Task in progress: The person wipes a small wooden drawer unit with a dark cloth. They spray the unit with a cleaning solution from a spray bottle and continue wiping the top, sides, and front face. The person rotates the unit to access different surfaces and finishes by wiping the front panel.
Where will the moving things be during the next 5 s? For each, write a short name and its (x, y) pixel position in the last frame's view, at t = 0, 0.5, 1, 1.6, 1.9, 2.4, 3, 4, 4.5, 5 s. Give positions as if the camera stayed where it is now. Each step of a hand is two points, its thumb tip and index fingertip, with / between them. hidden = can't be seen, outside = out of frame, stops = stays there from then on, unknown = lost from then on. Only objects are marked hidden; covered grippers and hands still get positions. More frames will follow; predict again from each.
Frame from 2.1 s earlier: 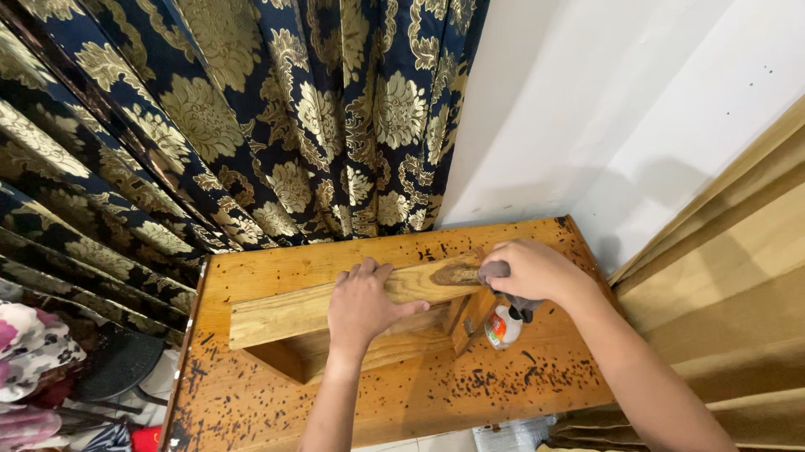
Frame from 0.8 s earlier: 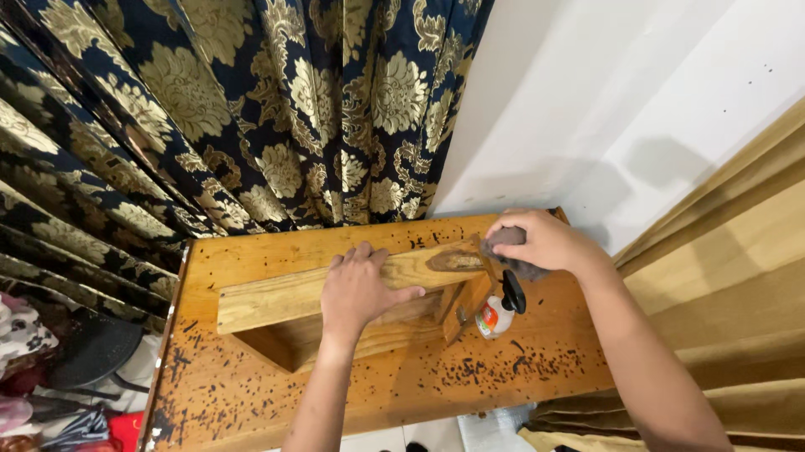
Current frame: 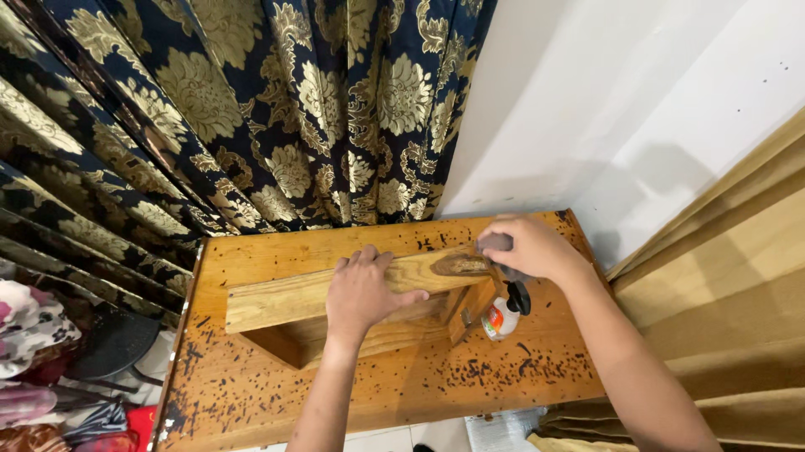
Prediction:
wooden drawer: (365, 305) (367, 305) (362, 304) (358, 308) (360, 308) (353, 297) (356, 280) (333, 301) (333, 297) (318, 293)
dark grey cloth: (501, 252) (490, 260) (491, 256) (509, 305) (503, 321) (509, 319) (518, 311) (473, 318) (488, 304) (318, 279)
left hand: (428, 299)/(385, 262) (428, 301)/(387, 264) (342, 305)/(316, 259) (381, 304)/(345, 252) (467, 293)/(448, 238) (458, 268)/(448, 235) (347, 256)/(325, 213) (211, 305)/(202, 283) (224, 302)/(213, 277) (221, 336)/(187, 264)
right hand: (486, 255)/(482, 245) (477, 259)/(476, 244) (480, 247)/(480, 235) (521, 284)/(505, 276) (513, 291)/(496, 295) (515, 297)/(495, 300) (524, 289)/(511, 283) (478, 294)/(469, 275) (492, 288)/(484, 269) (320, 277)/(307, 253)

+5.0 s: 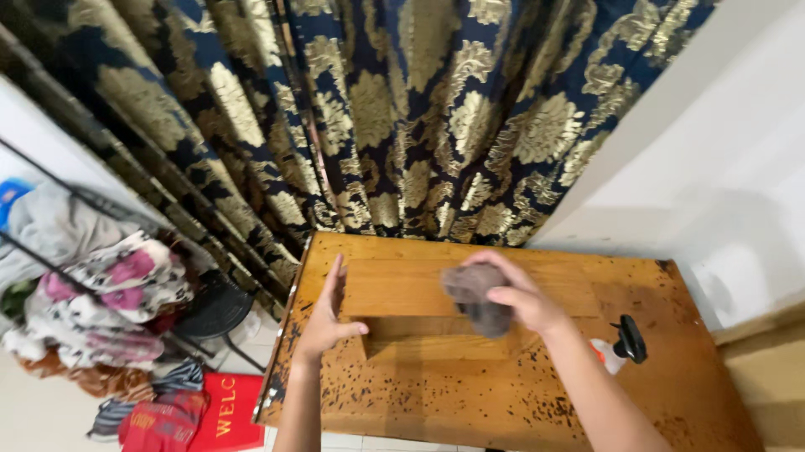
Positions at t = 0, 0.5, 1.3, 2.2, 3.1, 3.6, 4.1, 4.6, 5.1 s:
wooden drawer: (453, 305) (457, 313) (462, 308) (482, 307) (471, 303) (465, 302) (461, 297) (457, 296) (465, 296)
dark grey cloth: (478, 296) (371, 287) (369, 288) (371, 287) (364, 284) (390, 270) (376, 274) (391, 258) (356, 283)
left hand: (368, 329)/(338, 258) (374, 328)/(347, 262) (364, 295)/(352, 270) (378, 292)/(370, 271) (376, 297)/(367, 271) (372, 287)/(363, 258) (370, 284)/(362, 258) (368, 281)/(361, 258) (372, 287)/(363, 261)
right hand: (486, 295)/(466, 269) (364, 296)/(362, 273) (369, 299)/(361, 284) (367, 293)/(361, 286) (356, 288)/(355, 279) (380, 272)/(381, 258) (367, 278)/(365, 267) (383, 265)/(382, 253) (349, 286)/(347, 277)

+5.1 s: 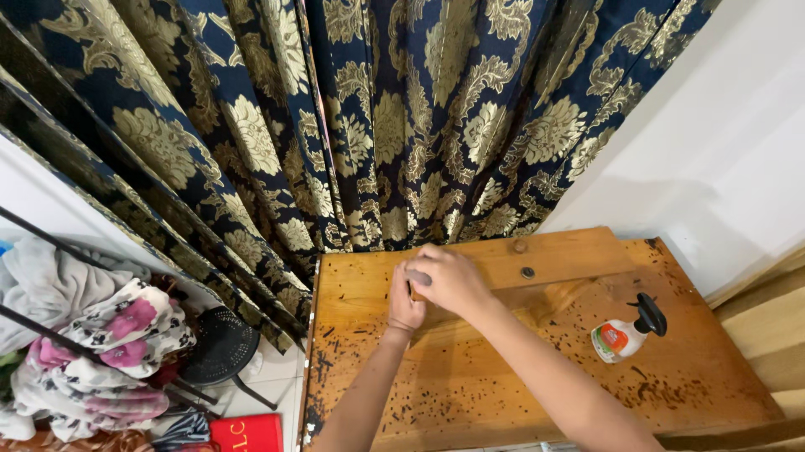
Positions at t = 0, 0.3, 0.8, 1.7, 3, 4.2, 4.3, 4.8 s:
wooden drawer: (516, 280) (510, 276) (510, 278) (512, 275) (505, 275) stops
dark grey cloth: (419, 277) (409, 251) (461, 263) (442, 289) (490, 255) (489, 254) (493, 261) (451, 256)
right hand: (412, 281)/(408, 273) (403, 257)/(402, 251) (454, 272)/(449, 262) (439, 296)/(431, 291) (482, 257)/(481, 245) (486, 258)/(481, 246) (487, 265)/(484, 253) (449, 261)/(447, 254)

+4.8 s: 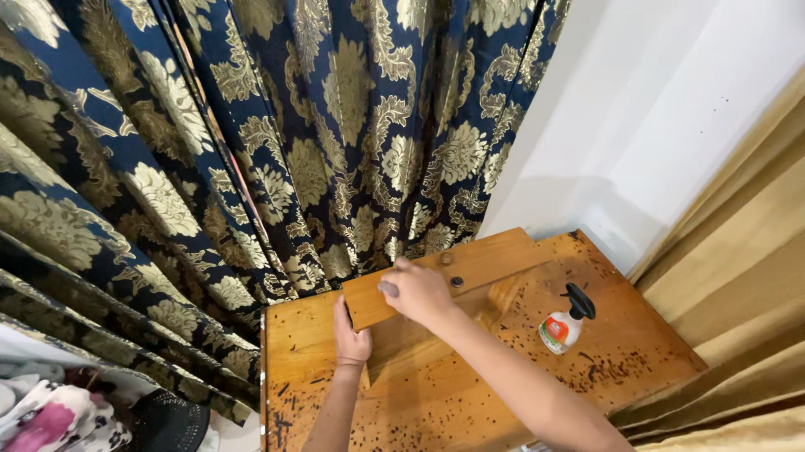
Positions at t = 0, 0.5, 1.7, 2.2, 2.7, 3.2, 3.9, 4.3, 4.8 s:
dark grey cloth: (390, 289) (427, 276) (435, 293) (382, 303) (419, 275) (400, 309) (434, 275) (434, 305) (437, 300)
right hand: (388, 294)/(386, 288) (421, 280)/(416, 268) (432, 298)/(426, 288) (376, 304)/(377, 297) (416, 274)/(414, 268) (398, 317)/(397, 303) (434, 275)/(442, 278) (432, 306)/(433, 301) (435, 305)/(431, 293)

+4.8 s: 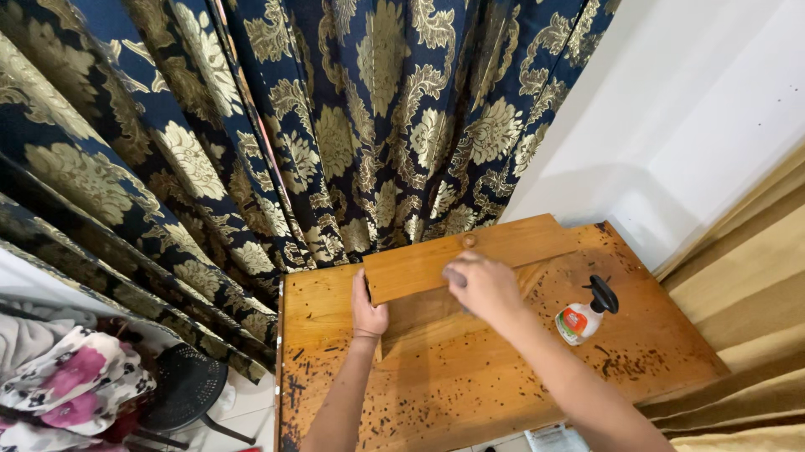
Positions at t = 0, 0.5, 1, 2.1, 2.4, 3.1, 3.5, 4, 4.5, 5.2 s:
dark grey cloth: (455, 277) (487, 258) (510, 269) (495, 283) (499, 271) (506, 259) (486, 275) (495, 270) (478, 270) (504, 226)
right hand: (453, 283)/(450, 271) (479, 248)/(484, 240) (497, 266)/(502, 251) (489, 284)/(485, 267) (492, 269)/(491, 256) (492, 262)/(486, 249) (476, 271)/(475, 260) (488, 276)/(475, 271) (475, 263)/(476, 264) (489, 230)/(477, 226)

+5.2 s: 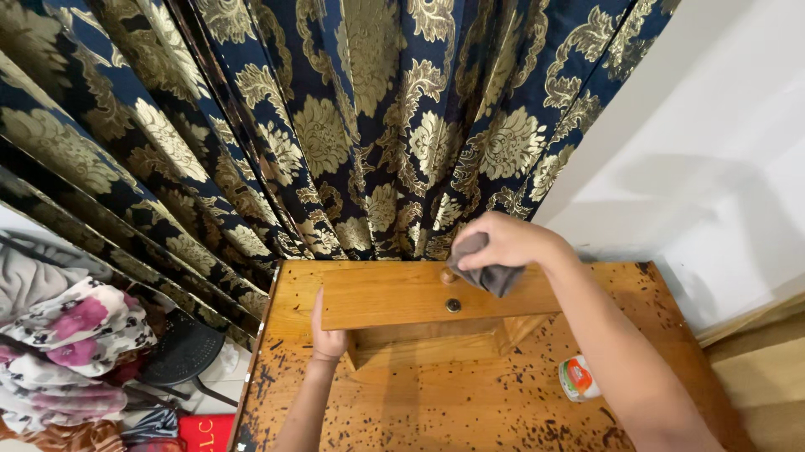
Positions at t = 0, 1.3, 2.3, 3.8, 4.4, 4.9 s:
dark grey cloth: (484, 265) (470, 250) (471, 284) (392, 267) (435, 296) (454, 296)
left hand: (340, 304)/(338, 280) (341, 302)/(340, 279) (348, 339)/(316, 271) (416, 277)/(406, 241) (439, 302)/(444, 291) (451, 301)/(450, 299)
right hand: (463, 267)/(455, 258) (448, 250)/(444, 245) (459, 278)/(468, 269) (429, 278)/(415, 251) (492, 319)/(506, 257) (490, 323)/(503, 259)

